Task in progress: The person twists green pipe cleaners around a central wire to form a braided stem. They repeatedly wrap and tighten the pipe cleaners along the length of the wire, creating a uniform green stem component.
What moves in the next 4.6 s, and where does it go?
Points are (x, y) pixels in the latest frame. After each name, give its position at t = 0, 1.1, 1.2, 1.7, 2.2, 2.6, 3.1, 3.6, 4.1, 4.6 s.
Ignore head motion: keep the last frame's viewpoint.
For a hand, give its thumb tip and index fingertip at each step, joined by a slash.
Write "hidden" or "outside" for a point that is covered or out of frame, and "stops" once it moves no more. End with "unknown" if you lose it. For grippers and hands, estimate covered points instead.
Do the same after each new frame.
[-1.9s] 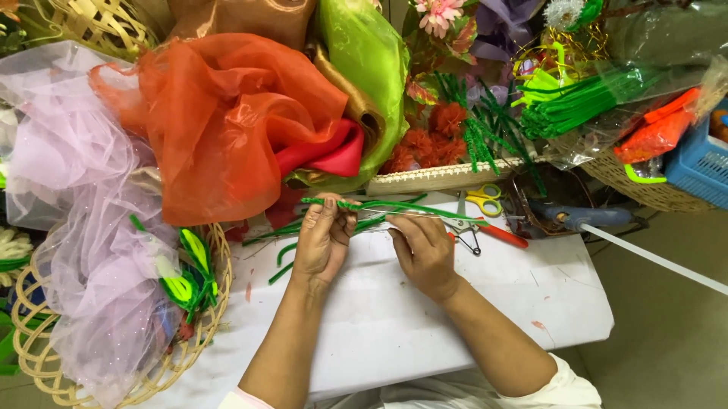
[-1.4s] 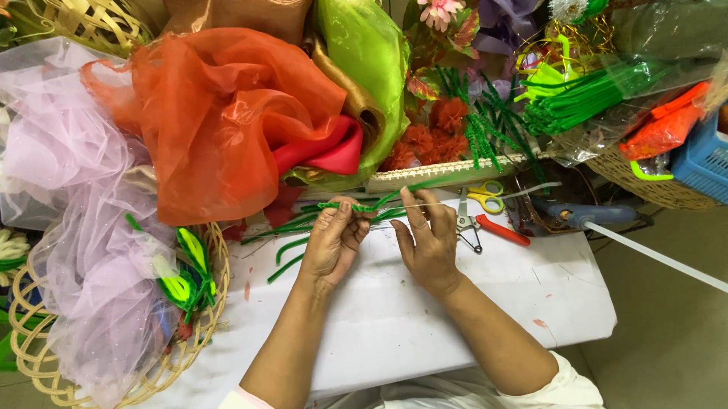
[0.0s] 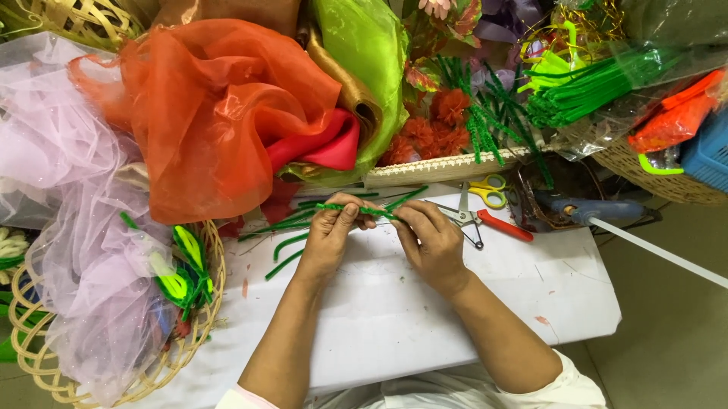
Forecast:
left hand: (354, 203)/(367, 210) (377, 216)/(380, 214) (377, 218)/(380, 214) (377, 224)/(379, 223) (378, 221)/(382, 225) (359, 204)/(365, 208) (363, 207)/(366, 208) (376, 214)/(379, 214) (381, 220)/(383, 220) (375, 214)/(378, 215)
right hand: (394, 218)/(394, 213) (393, 219)/(391, 219) (394, 220)/(390, 220) (400, 218)/(396, 217) (393, 232)/(388, 231) (390, 235)/(386, 224) (387, 227)/(382, 218) (387, 222)/(385, 219) (392, 217)/(395, 216) (390, 229)/(390, 223)

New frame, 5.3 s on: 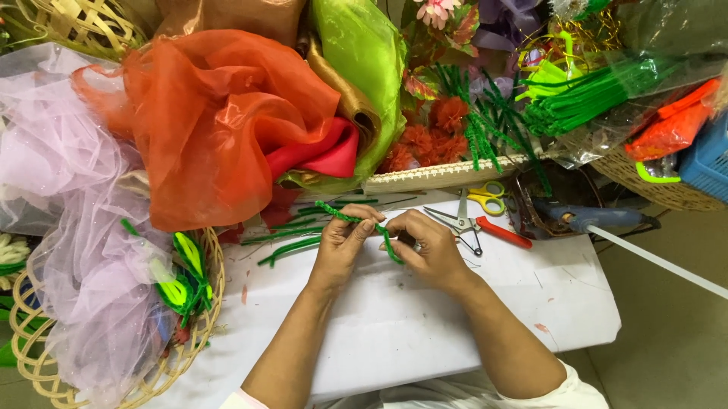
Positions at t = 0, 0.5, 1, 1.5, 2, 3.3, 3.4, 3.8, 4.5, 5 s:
right hand: (388, 240)/(387, 235) (393, 224)/(396, 232) (390, 223)/(392, 225) (395, 238)/(388, 231) (384, 234)/(383, 229) (394, 229)/(387, 228) (390, 232)/(387, 228) (386, 230)/(382, 227) (393, 220)/(403, 222) (388, 231)/(387, 233)

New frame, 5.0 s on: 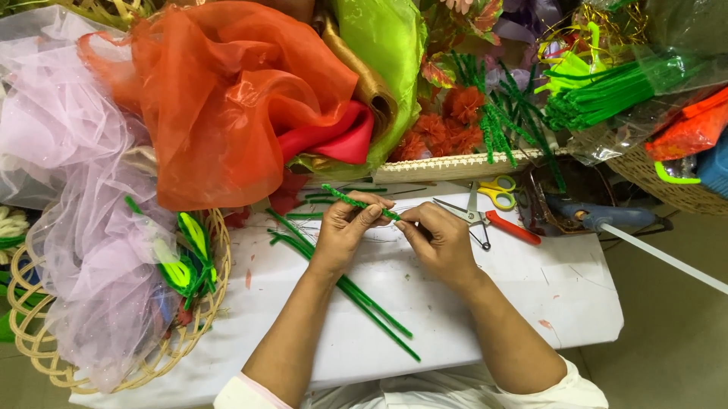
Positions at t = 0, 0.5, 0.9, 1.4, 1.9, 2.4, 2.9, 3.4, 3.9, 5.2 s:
twisted green pipe cleaner stem: (371, 208) (399, 186) (400, 186) (400, 190) (397, 191) (384, 206) (372, 215) (370, 214) (372, 214) (370, 225)
long green pipe cleaner: (342, 279) (340, 274) (339, 263) (339, 270) (334, 229) (306, 210) stops
long green pipe cleaner: (349, 295) (348, 295) (335, 316) (339, 320) (351, 248) (321, 232) stops
hooked green pipe cleaner: (298, 247) (299, 245) (303, 289) (298, 292) (298, 255) (301, 226) stops
left hand: (379, 205)/(383, 206) (366, 310)/(398, 252) (372, 295)/(392, 240) (352, 338)/(374, 274) (367, 257)/(379, 230) (397, 216)/(397, 193) (361, 202)/(377, 217) (360, 199)/(377, 216) (360, 200)/(380, 212) (384, 222)/(389, 229)
right hand: (399, 220)/(398, 222) (428, 202)/(426, 206) (429, 200)/(427, 205) (431, 205)/(431, 208) (427, 203)/(426, 206) (419, 213)/(417, 215) (405, 217)/(403, 222) (403, 218)/(399, 224) (404, 217)/(401, 224) (411, 227)/(400, 227)

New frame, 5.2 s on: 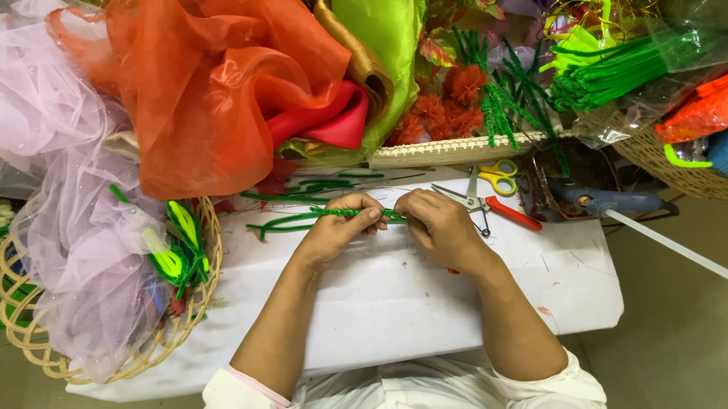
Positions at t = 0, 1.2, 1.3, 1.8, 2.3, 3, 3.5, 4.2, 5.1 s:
right hand: (409, 214)/(398, 215) (408, 203)/(418, 206) (407, 204)/(417, 195) (406, 210)/(401, 200) (403, 219)/(395, 211) (403, 201)/(413, 202) (402, 209)/(402, 200) (403, 218)/(397, 209) (405, 198)/(406, 199)

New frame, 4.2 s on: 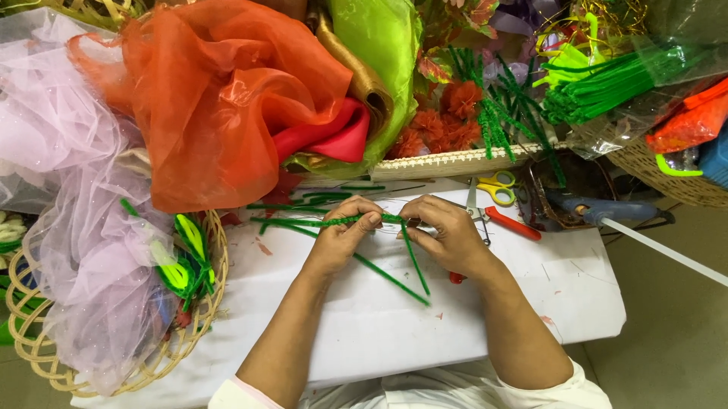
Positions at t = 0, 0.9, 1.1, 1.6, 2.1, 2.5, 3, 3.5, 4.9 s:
twisted green pipe cleaner stem: (373, 217) (374, 219) (371, 217) (369, 219) (361, 227) (362, 222) (365, 217) (364, 220) (372, 207)
long green pipe cleaner: (356, 256) (356, 256) (356, 256) (356, 256) (368, 259) (372, 236) (344, 226) (334, 223) (334, 223)
left hand: (380, 213)/(385, 218) (383, 217)/(388, 220) (377, 211)/(384, 216) (378, 213)/(384, 219) (367, 224)/(376, 233) (369, 220)/(380, 226) (372, 216)/(379, 215) (365, 210)/(386, 225) (348, 198)/(372, 210)
right hand: (404, 228)/(399, 219) (405, 208)/(407, 209) (405, 225)/(401, 216) (403, 227)/(402, 223) (394, 233)/(393, 231) (397, 227)/(394, 223) (400, 223)/(394, 221) (403, 221)/(396, 222) (408, 211)/(404, 217)

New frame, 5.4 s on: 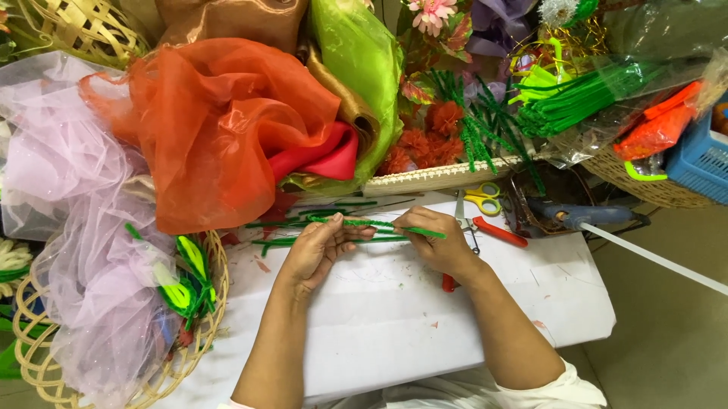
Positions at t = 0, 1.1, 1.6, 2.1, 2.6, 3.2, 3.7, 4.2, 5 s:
right hand: (403, 225)/(395, 231) (399, 218)/(394, 222) (410, 214)/(405, 216) (401, 224)/(396, 225) (392, 232)/(385, 231) (391, 226)/(387, 225) (386, 228)/(384, 228) (397, 218)/(406, 218) (401, 232)/(389, 225)

